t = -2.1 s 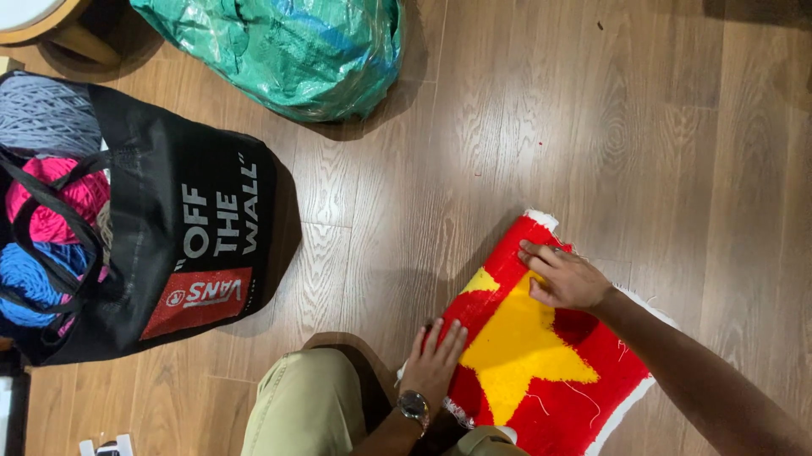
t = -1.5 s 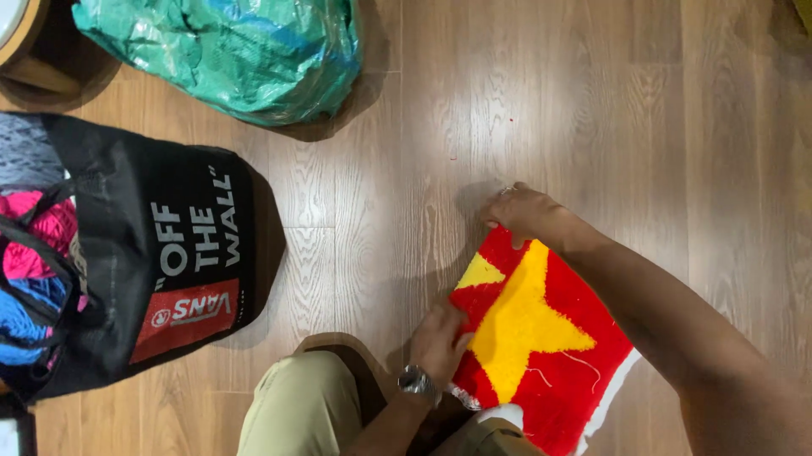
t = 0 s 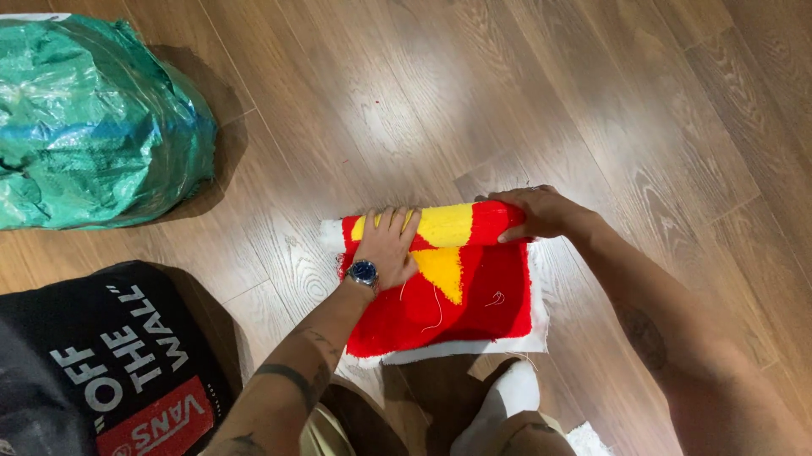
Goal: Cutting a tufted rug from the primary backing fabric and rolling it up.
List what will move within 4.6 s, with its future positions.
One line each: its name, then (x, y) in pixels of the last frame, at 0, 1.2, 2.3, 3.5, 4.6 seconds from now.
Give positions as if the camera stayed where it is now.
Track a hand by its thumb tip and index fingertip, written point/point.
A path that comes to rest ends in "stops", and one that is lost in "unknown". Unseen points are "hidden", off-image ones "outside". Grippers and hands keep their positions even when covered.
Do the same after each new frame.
red tufted rug with yellow star: (441, 260) (453, 301) (466, 295) (463, 325) (467, 340)
left hand: (407, 252)/(417, 212) (430, 312)/(423, 266) (445, 312)/(461, 267) (443, 355)/(459, 299) (471, 376)/(463, 307)
right hand: (502, 240)/(492, 196) (482, 310)/(478, 257) (497, 329)/(499, 274) (484, 361)/(489, 307) (508, 377)/(490, 317)

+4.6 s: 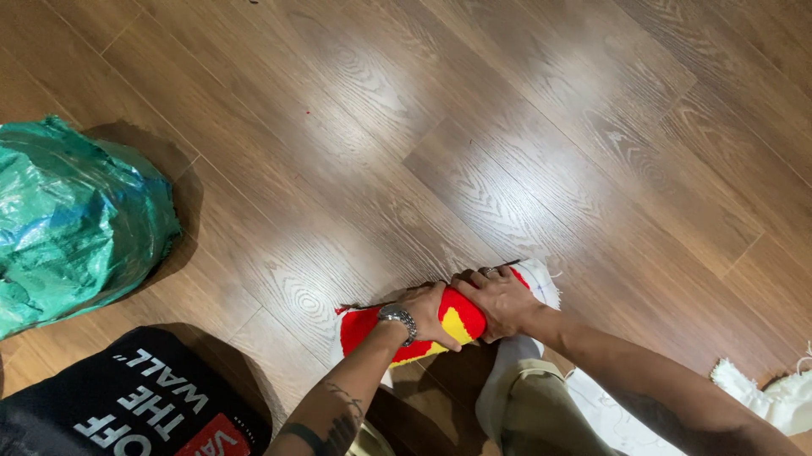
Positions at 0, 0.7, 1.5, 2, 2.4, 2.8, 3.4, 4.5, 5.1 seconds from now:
red tufted rug with yellow star: (447, 317) (453, 329) (375, 209) hidden hidden hidden hidden hidden hidden
left hand: (458, 348)/(439, 287) (473, 347)/(455, 307) (370, 197)/(359, 189) unknown
right hand: (492, 338)/(460, 289) (527, 326)/(481, 279) (348, 224)/(367, 155) unknown

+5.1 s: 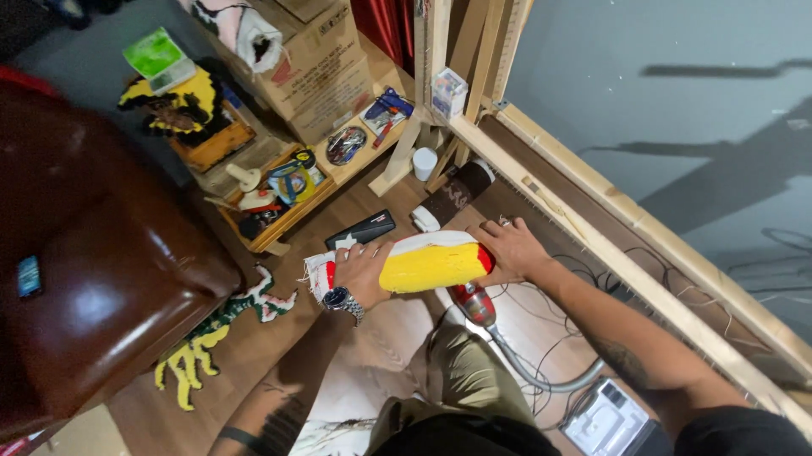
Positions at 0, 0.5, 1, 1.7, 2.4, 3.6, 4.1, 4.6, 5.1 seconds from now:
red tufted rug with yellow star: (419, 265) (403, 168) (413, 118) (427, 113) (435, 95) (444, 107) (435, 95) (436, 106) (433, 103)
thin black power cable: (565, 285) (565, 285) (565, 285) (565, 285) (565, 285) (496, 243) (537, 278) (520, 219) (520, 219)
left hand: (387, 293)/(390, 243) (391, 223)/(405, 219) (421, 190)/(421, 175) (430, 165)/(428, 153) (430, 175)/(442, 146) (435, 177)/(437, 150) (429, 169)/(435, 144) (429, 173)/(431, 149) (428, 165)/(428, 145)
right hand: (477, 284)/(470, 232) (461, 223)/(456, 196) (470, 166)/(465, 150) (474, 156)/(470, 147) (419, 175)/(426, 176) (470, 221)/(471, 217) (520, 278)/(527, 273) (439, 177)/(454, 174) (436, 153)/(448, 169)

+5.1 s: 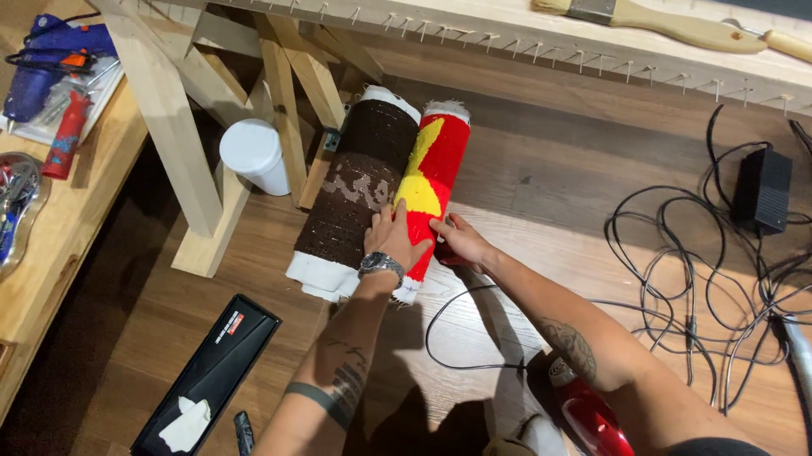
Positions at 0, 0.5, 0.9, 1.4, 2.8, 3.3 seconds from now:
red tufted rug with yellow star: (426, 196) (393, 218) stops
long black case with white patch: (207, 377) (207, 377) (207, 377) (141, 271) (276, 292) (288, 360)
dark utility knife: (244, 434) (244, 434) (244, 434) (243, 338) (197, 393) hidden
left hand: (427, 240)/(400, 201) (318, 223)/(318, 210) (179, 265)/(175, 252) (264, 333)/(240, 322) (221, 398)/(175, 392) outside
right hand: (429, 215)/(452, 214) (467, 224)/(469, 220) (392, 194)/(394, 187) (230, 236)/(179, 203) (349, 253)/(297, 224) (358, 330)/(300, 293)

